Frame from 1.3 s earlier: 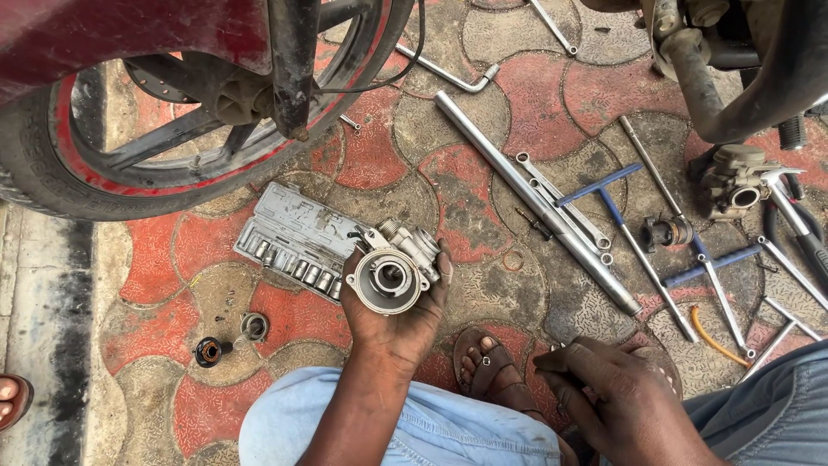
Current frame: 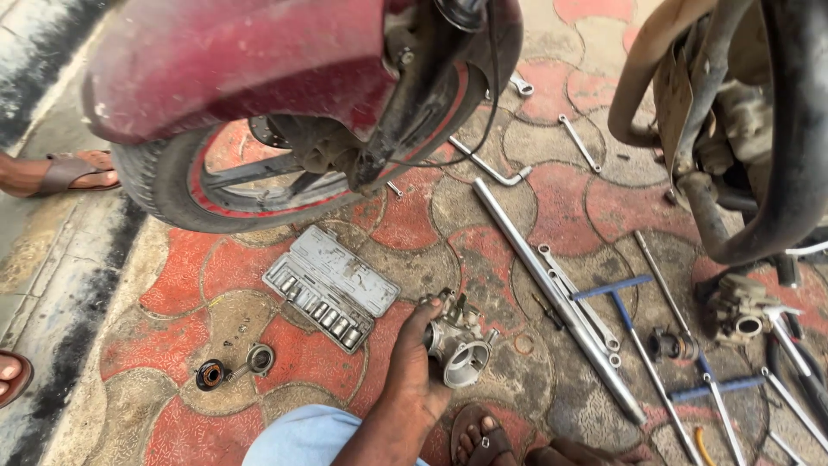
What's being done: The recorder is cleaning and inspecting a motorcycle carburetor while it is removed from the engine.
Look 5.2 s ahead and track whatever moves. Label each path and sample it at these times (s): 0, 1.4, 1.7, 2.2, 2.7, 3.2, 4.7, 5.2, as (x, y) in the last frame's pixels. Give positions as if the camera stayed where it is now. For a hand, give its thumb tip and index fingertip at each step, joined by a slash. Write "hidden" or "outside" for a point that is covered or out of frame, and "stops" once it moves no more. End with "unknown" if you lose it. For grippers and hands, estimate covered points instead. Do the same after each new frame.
silver carburetor body: (457, 344) (478, 334) (479, 337) (479, 327) (468, 327) (473, 325) (449, 317) (452, 334)
orange sandpaper piece: hidden hidden hidden hidden hidden hidden (181, 310) (361, 340)
left hand: (433, 305)/(447, 304) (460, 293)/(465, 292) (462, 305)/(461, 295) (447, 300)/(461, 297) (447, 300)/(434, 300) (442, 297)/(452, 297) (379, 298)/(411, 303) (417, 298)/(439, 304)
right hand: outside/(537, 453) (188, 316)/(165, 348) (209, 357)/(200, 381) (203, 375)/(206, 394) (188, 408)/(197, 413) (182, 423)/(191, 423) (179, 327)/(198, 290) (561, 391)/(538, 393)

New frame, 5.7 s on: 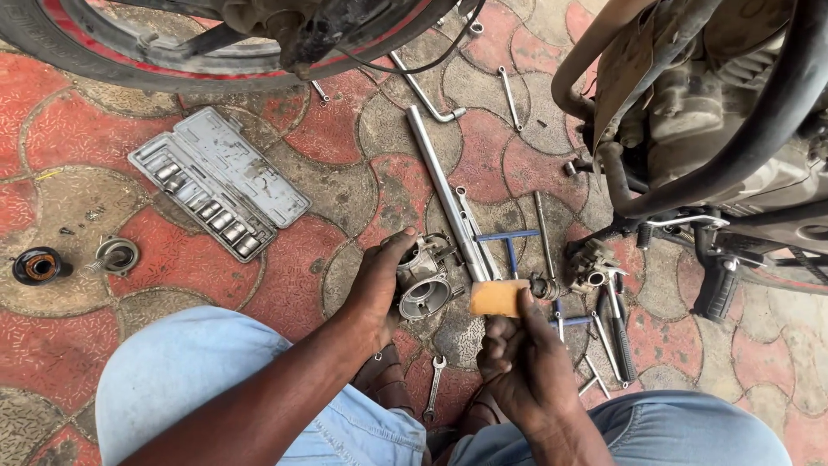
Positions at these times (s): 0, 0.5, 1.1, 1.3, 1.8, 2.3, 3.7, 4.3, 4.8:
silver carburetor body: (423, 278) (426, 282) (425, 276) (427, 276) (428, 274) (436, 277) (442, 280) stops
orange sandpaper piece: (498, 298) (498, 309) (484, 328) (480, 315) (476, 319) (469, 313) (456, 313) (452, 306) (458, 302)
left hand: (408, 232)/(422, 251) (412, 236)/(424, 257) (407, 234)/(424, 252) (408, 235)/(423, 251) (413, 237)/(396, 250) (420, 239)/(404, 255) (426, 245)/(427, 258) (423, 244)/(435, 260) (435, 248)/(419, 263)
right hand: (531, 302)/(507, 301) (520, 310)/(499, 316) (461, 362)/(481, 306) (478, 341)/(480, 304) (480, 328)/(488, 300) (470, 325)/(480, 315) (440, 338)/(459, 298) (454, 337)/(461, 305) (460, 327)/(462, 302)

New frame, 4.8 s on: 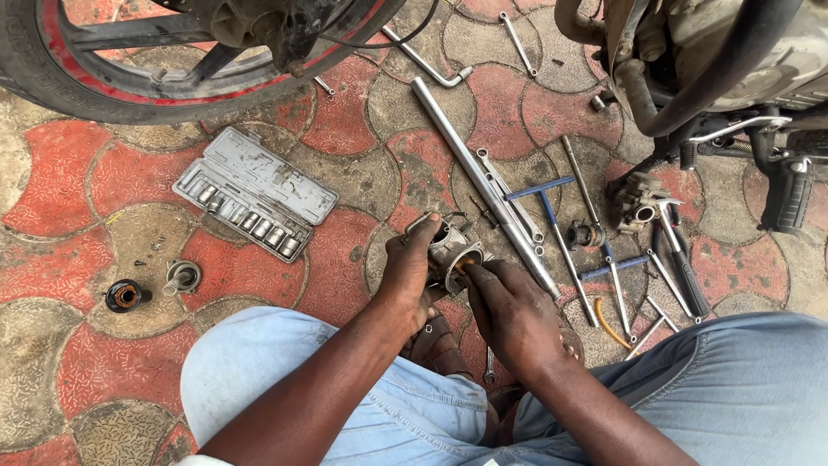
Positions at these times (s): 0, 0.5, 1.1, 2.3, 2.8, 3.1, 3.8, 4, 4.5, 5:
silver carburetor body: (452, 252) (448, 256) (440, 259) (447, 254) (437, 240) (439, 244) (448, 243) (432, 251) (407, 224) (417, 240)
orange sandpaper piece: (463, 268) hidden hidden (457, 279) (464, 268) (467, 262) (460, 262) (458, 262) (451, 262) (490, 288)
left hand: (432, 219)/(425, 237) (446, 229)/(419, 234) (437, 226)/(406, 237) (440, 215)/(446, 227) (432, 204)/(406, 216) (433, 209)/(417, 221) (430, 212)/(432, 224) (418, 218)/(399, 232) (386, 197)/(397, 208) (391, 206)/(388, 216)
right hand: (470, 292)/(468, 267) (466, 306)/(467, 287) (455, 304)/(454, 289) (452, 289)/(443, 272) (468, 276)/(446, 260) (476, 285)/(449, 257) (468, 270)/(443, 253) (476, 270)/(438, 257) (471, 282)/(451, 276) (514, 303)/(489, 288)

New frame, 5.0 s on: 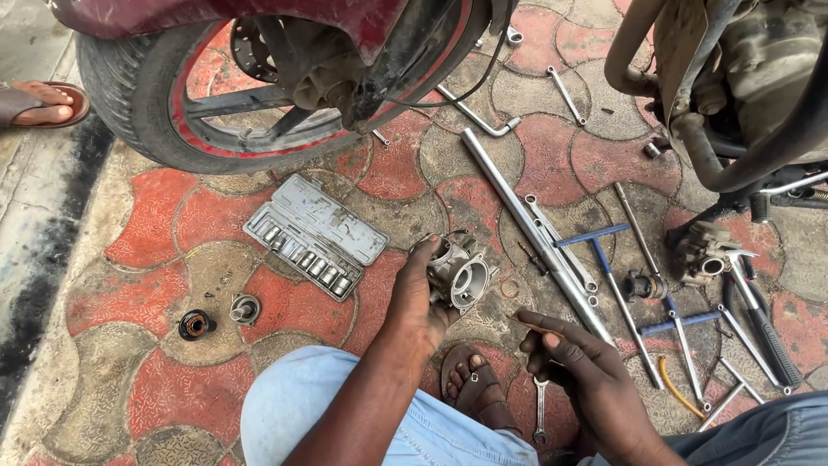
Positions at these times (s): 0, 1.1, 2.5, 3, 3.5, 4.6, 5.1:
silver carburetor body: (457, 273) (469, 284) (464, 282) (467, 280) (461, 281) (452, 272) (447, 268)
orange sandpaper piece: (528, 322) (510, 322) hidden (507, 337) (507, 337) (507, 337) (482, 334)
left hand: (433, 241)/(430, 250) (438, 250)/(450, 249) (445, 244)/(451, 251) (447, 244)/(440, 247) (446, 246)/(438, 251) (431, 239)/(433, 249) (417, 237)/(426, 246)
right hand: (553, 338)/(527, 323) (527, 351)/(516, 324) (466, 365)/(467, 291) (489, 380)/(486, 305) (465, 381)/(464, 296) (519, 324)/(523, 289) (484, 347)/(486, 333)

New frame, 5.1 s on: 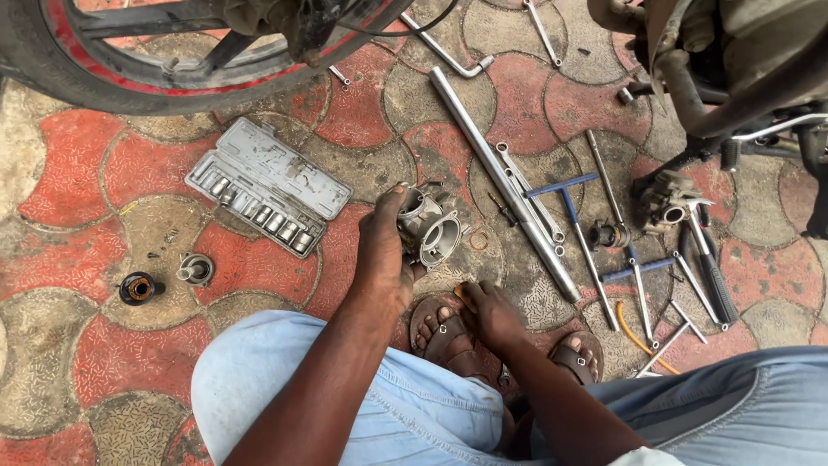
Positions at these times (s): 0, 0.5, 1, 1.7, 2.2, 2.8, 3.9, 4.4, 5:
silver carburetor body: (430, 227) (407, 212) (397, 211) (434, 228) (418, 218) (406, 218) (411, 224) (382, 211) (403, 202)
orange sandpaper piece: (464, 294) (480, 270) (459, 259) (406, 289) (395, 282) (428, 275) (412, 273) (524, 223) (490, 266)
left hand: (396, 191)/(406, 201) (366, 178)/(386, 189) (358, 177)/(382, 185) (410, 193)/(411, 192) (379, 190)/(384, 195) (374, 179)/(411, 181) (373, 191)/(418, 202) (344, 178)/(384, 189) (363, 177)/(388, 180)
right hand: (464, 305)/(466, 291) (496, 272)/(488, 267) (472, 274)/(471, 274) (437, 270)/(433, 271) (424, 268)/(431, 277) (459, 260)/(458, 257) (442, 253)/(447, 254) (544, 211)/(544, 211) (512, 262)/(512, 261)

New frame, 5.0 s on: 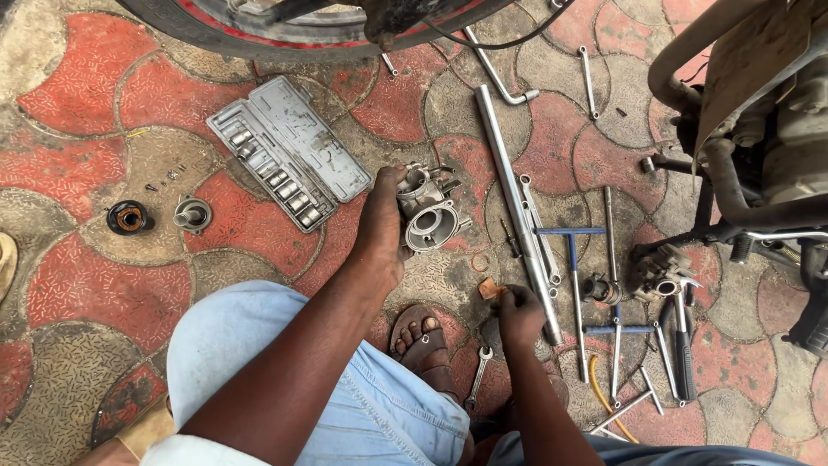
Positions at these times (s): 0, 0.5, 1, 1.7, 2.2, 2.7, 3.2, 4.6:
silver carburetor body: (428, 208) (439, 215) (449, 221) (449, 223) (452, 222) (453, 225) (452, 226) (427, 223)
orange sandpaper piece: (489, 290) hidden hidden hidden (489, 294) hidden hidden (483, 257)
left hand: (399, 173)/(416, 182) (409, 173)/(433, 191) (422, 179)/(432, 198) (428, 181)/(436, 198) (432, 183)/(432, 197) (431, 183)/(427, 193) (431, 186)/(441, 197) (398, 187)/(406, 199)
right hand: (504, 291)/(503, 290) (463, 271)/(464, 262) (468, 297)/(466, 269) (457, 296)/(446, 278) (457, 289)/(457, 278) (463, 287)/(461, 278) (462, 291)/(459, 279) (491, 256)/(493, 252)

